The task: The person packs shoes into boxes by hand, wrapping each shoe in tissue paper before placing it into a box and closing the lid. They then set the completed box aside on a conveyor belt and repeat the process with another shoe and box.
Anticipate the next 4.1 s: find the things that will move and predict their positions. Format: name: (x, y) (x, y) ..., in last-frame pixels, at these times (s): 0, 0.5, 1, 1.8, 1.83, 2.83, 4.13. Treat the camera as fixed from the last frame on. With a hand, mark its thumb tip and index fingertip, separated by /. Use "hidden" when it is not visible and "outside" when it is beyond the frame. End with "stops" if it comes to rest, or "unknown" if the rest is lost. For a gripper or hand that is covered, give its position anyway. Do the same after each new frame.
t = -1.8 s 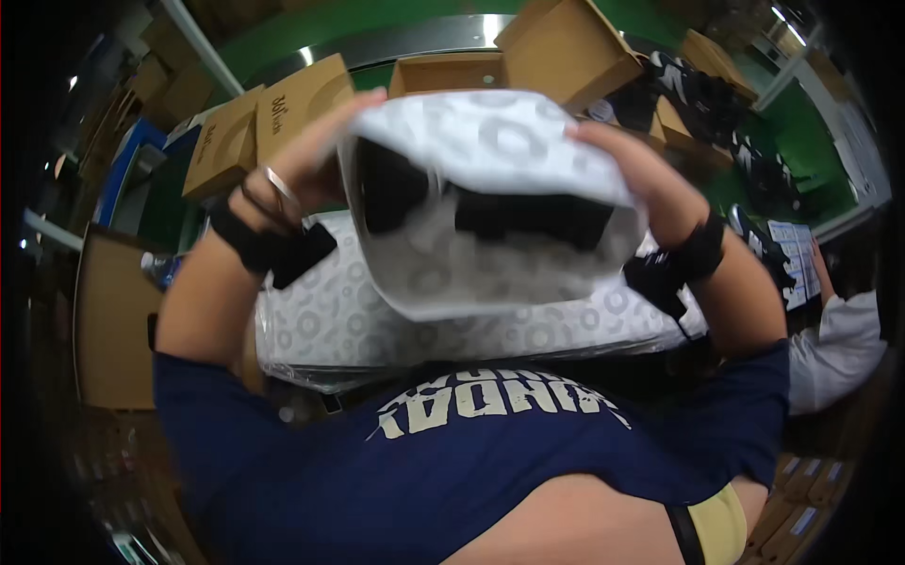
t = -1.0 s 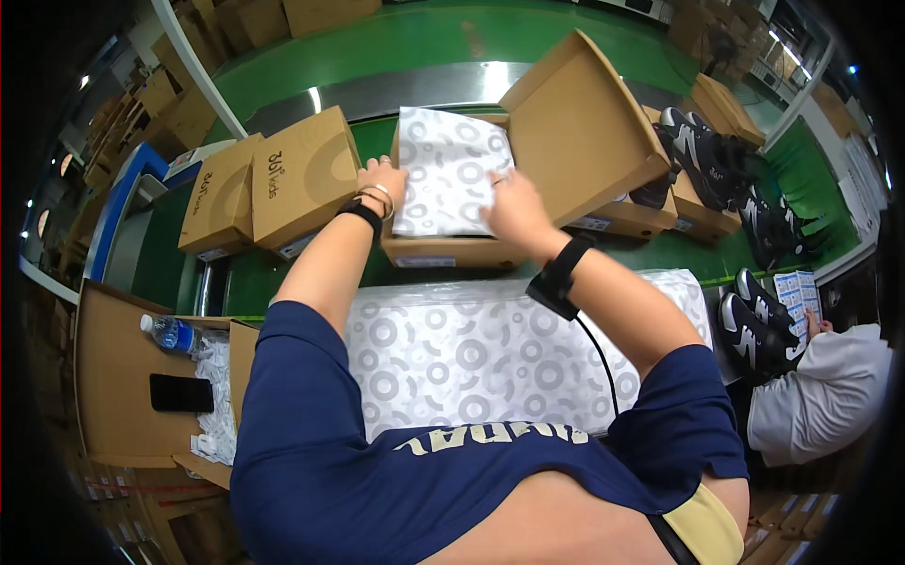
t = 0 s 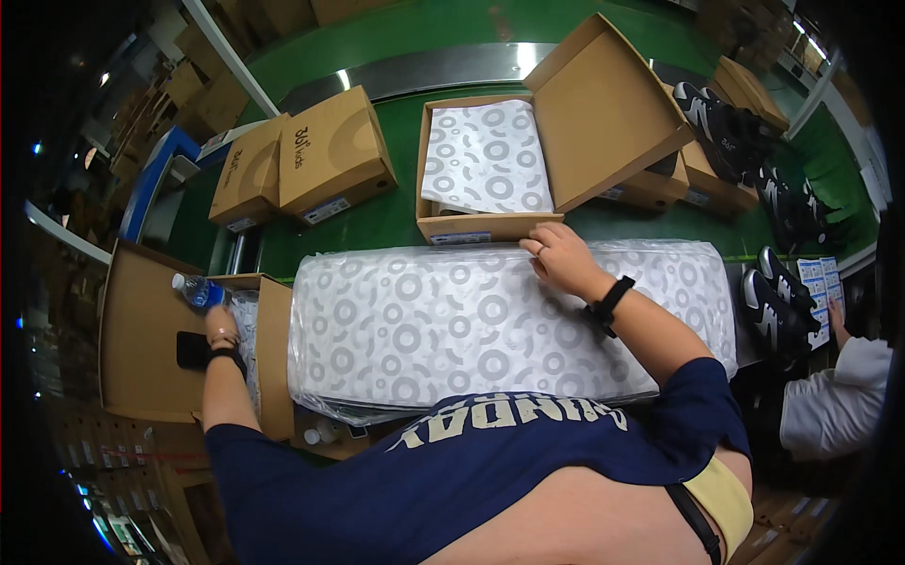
pair of black sneakers wrapped in tissue: (485, 158) (479, 159) (471, 155) (481, 154) (476, 155) (464, 157) (428, 201)
brown shoebox 1: (485, 172) (485, 172) (485, 172) (485, 172) (485, 172) (485, 172) (451, 169)
small white desiccant packet: hidden (387, 153) (528, 162) hidden hidden hidden hidden
left hand: (231, 308)/(227, 308) (375, 150)/(379, 153) (407, 172)/(397, 165) (434, 153)/(426, 137) (434, 148)/(427, 134) (461, 175)/(457, 167) (360, 173)/(386, 199)
right hand: (539, 253)/(528, 238) (493, 227)/(491, 221) (466, 209)/(467, 203) (452, 231)/(448, 212) (454, 231)/(449, 211) (477, 205)/(497, 165) (509, 229)/(506, 172)

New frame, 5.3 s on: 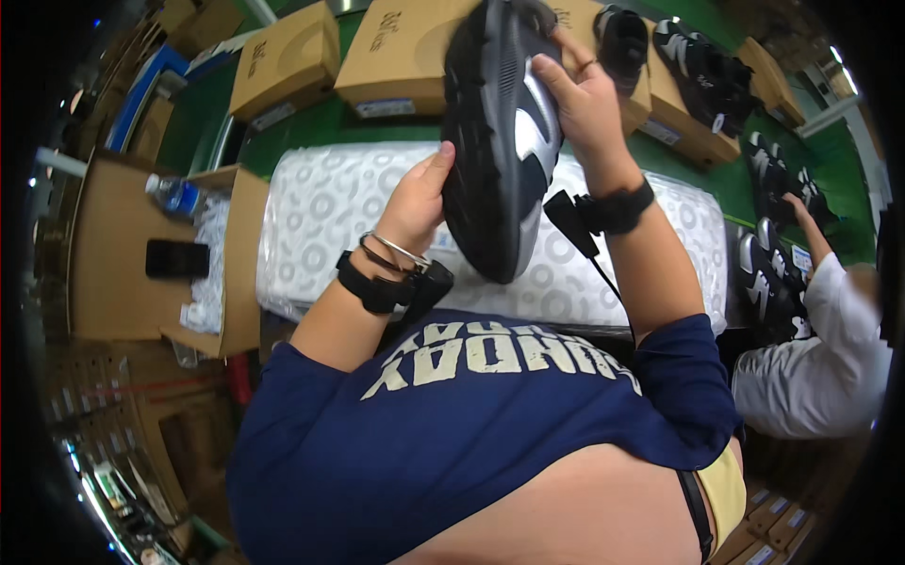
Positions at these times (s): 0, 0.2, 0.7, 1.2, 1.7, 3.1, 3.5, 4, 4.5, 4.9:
brown shoebox 2: (615, 78) (615, 78) (615, 78) (615, 78) (615, 78) (615, 78) (615, 78) (552, 31) (527, 34) (527, 34)
black and silver sneaker 1: (502, 134) (498, 212) (494, 219) (499, 223) hidden hidden hidden hidden hidden hidden
patterned tissue sheet 1: (488, 247) (453, 238) (443, 240) (400, 213) (541, 228) (550, 243) (534, 216) (535, 213) (541, 211) (511, 190)
left hand: (440, 151)/(460, 152) (331, 224)/(311, 220) (321, 249)/(296, 237) (401, 195)/(394, 153) (535, 236)/(547, 194) (540, 218)/(546, 170) (494, 138)/(484, 115) (473, 47)/(467, 46) (492, 164)/(474, 116) (447, 182)/(444, 132)
right hand: (556, 57)/(551, 43) (514, 147)/(521, 138) (520, 160)/(526, 148) (497, 154)/(518, 112) (638, 154)/(656, 137) (679, 254)/(681, 244) (646, 130)/(658, 101) (576, 103)/(596, 56) (637, 192)/(644, 183) (599, 235)/(584, 196)

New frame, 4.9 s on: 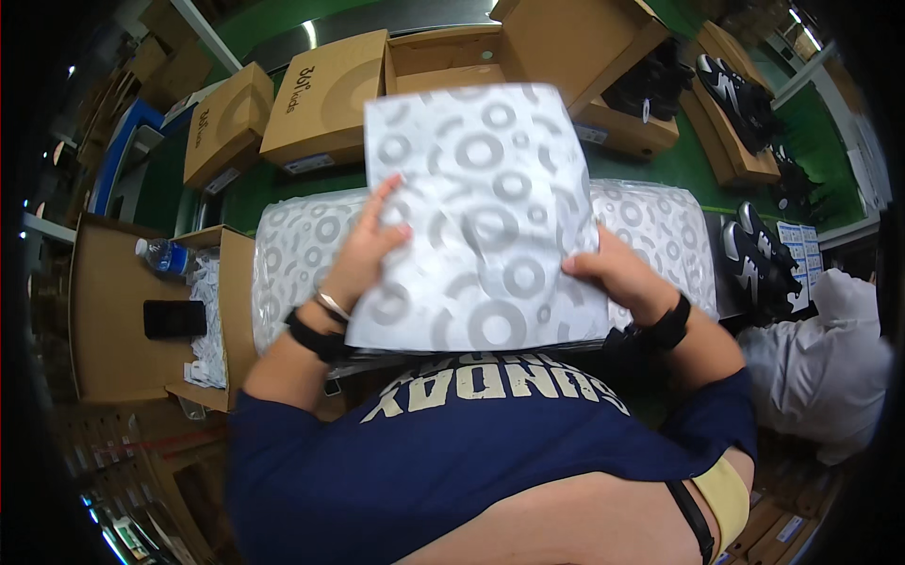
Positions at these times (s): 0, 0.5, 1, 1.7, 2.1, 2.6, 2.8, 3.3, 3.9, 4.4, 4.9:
brown shoebox 1: (325, 102) (325, 102) (325, 102) (316, 79) hidden hidden hidden hidden hidden hidden hidden
brown shoebox 2: (452, 68) (452, 68) (456, 78) (446, 60) (180, 160) stops
black and silver sneaker 3: (631, 64) (631, 64) (631, 64) (606, 54) (673, 106) (532, 241) (470, 342) (502, 235) hidden hidden hidden
black and silver sneaker 4: (670, 61) (670, 61) (670, 61) (670, 61) (670, 61) (670, 61) (670, 61) (670, 61) (670, 61) (670, 61) (622, 185)
patterned tissue sheet 1: (478, 219) (448, 58) (431, 89) hidden hidden hidden hidden hidden hidden hidden hidden
patterned tissue sheet 2: hidden hidden hidden hidden (543, 235) (480, 251) (466, 255) (444, 261) (489, 173) (547, 255) (515, 248)
left hand: (409, 225)/(403, 173) (389, 44)/(394, 46) (350, 84)/(364, 91) (531, 139)/(525, 105) (332, 167)/(308, 123) (475, 222)/(472, 161) (455, 232)/(464, 191) (322, 276)/(288, 273) (538, 247)/(552, 195) (532, 276)/(541, 224) (524, 251)/(534, 212)
right hand: (565, 258)/(550, 218) (497, 43)/(499, 45) (531, 149)/(529, 103) (627, 75)/(654, 56) (688, 91)/(690, 72) (585, 339)/(643, 115) (523, 423)/(539, 345) (510, 155)/(526, 147) (527, 136)/(526, 109) (626, 88)/(669, 75) (615, 263)/(624, 246)

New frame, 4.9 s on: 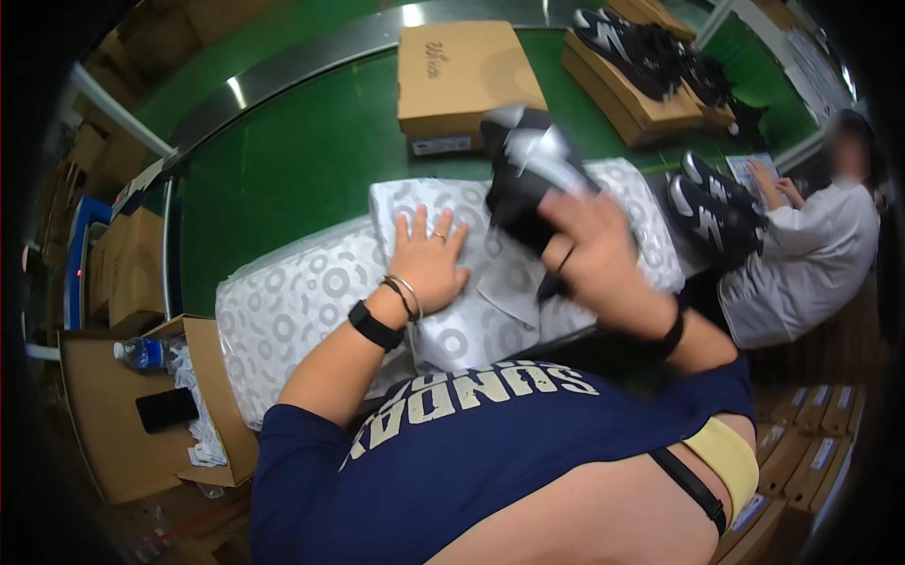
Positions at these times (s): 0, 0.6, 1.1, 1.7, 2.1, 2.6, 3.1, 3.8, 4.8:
brown shoebox 3: (464, 85) (464, 85) (464, 85) (464, 85) (436, 89) (402, 91) (449, 86) (397, 119) (397, 119)
black and silver sneaker 4: (540, 184) (532, 261) (532, 261) hidden hidden hidden hidden hidden hidden
patterned tissue sheet 2: (460, 268) (453, 284) (456, 284) (491, 270) (477, 257) (477, 257) (477, 257) (476, 265) (351, 113)
left hand: (464, 273)/(465, 232) (454, 270)/(457, 231) (453, 268)/(453, 231) (466, 202)/(442, 178) (366, 121)/(381, 136) (330, 104)/(315, 122) (365, 114)/(368, 135) (429, 290)/(381, 249) (198, 402)/(190, 397)
right hand: (551, 264)/(555, 246) (639, 265)/(639, 257) (641, 252)/(640, 245) (585, 176)/(585, 136) (485, 148)/(487, 94) (479, 107)/(499, 81) (502, 144)/(508, 91) (547, 285)/(531, 239) (445, 231)/(440, 221)

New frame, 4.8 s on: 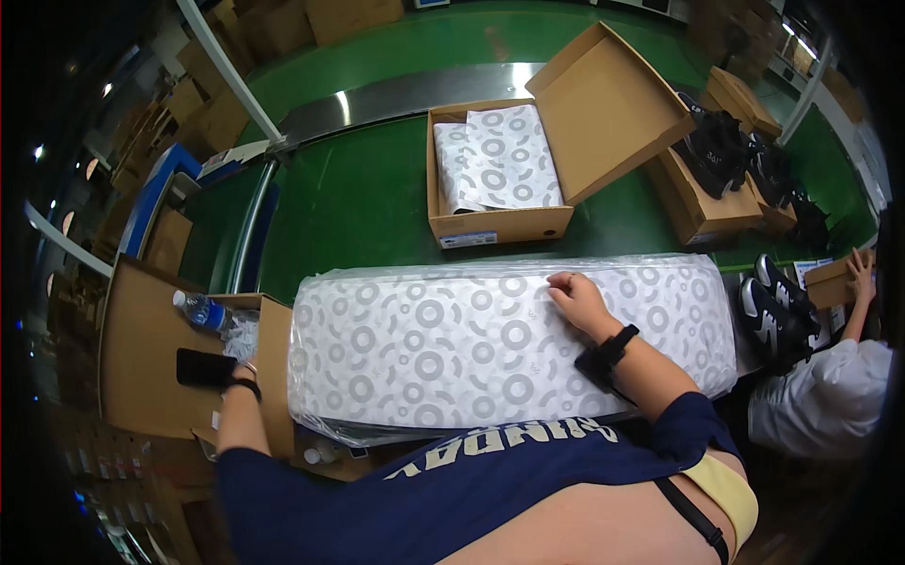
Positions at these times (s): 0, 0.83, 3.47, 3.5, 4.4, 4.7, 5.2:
brown shoebox 3: (499, 177) (508, 171) (278, 222) stops
black and silver sneaker 5: (711, 153) (711, 153) (523, 326) (522, 326) (528, 321) (528, 321) hidden
patterned tissue sheet 3: (502, 343) (502, 343) (474, 338) (473, 337) (473, 337) (441, 334) (591, 324)
left hand: (262, 351)/(257, 344) (422, 157)/(430, 182) (364, 354)/(331, 345) (364, 352)/(332, 343) (361, 348)/(330, 342) (374, 316)/(358, 293) (553, 325)/(561, 285)
right hand: (552, 290)/(550, 280) (552, 215)/(558, 174) (534, 252)/(546, 242) (536, 253)/(550, 242) (584, 318)/(587, 303) (572, 289)/(579, 274) (670, 288)/(690, 275)

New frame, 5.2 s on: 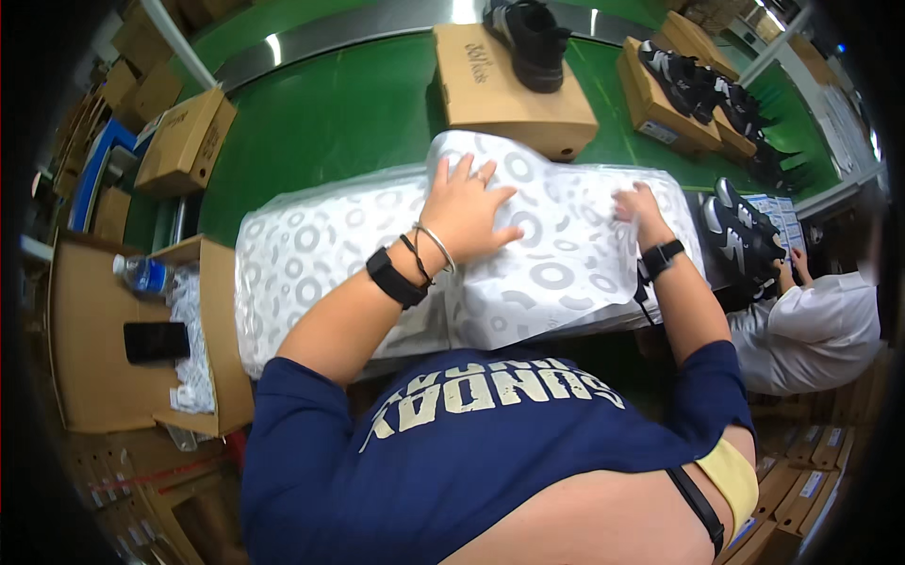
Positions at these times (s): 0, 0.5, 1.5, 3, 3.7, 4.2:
black and silver sneaker 6: (527, 40) (519, 42) (562, 248) hidden hidden hidden
patterned tissue sheet 3: (530, 240) (521, 241) (497, 255) (516, 234) (464, 65) (432, 91)
left hand: (511, 231)/(510, 187) (502, 256)/(501, 211) (493, 241)/(493, 201) (463, 227)/(415, 193) (417, 85)/(421, 84) (195, 353)/(193, 352)
right hand: (610, 189)/(624, 177) (528, 22)/(529, 16) (659, 253)/(657, 252) (588, 229)/(573, 217) (499, 111)/(502, 85) (483, 159)/(477, 121)

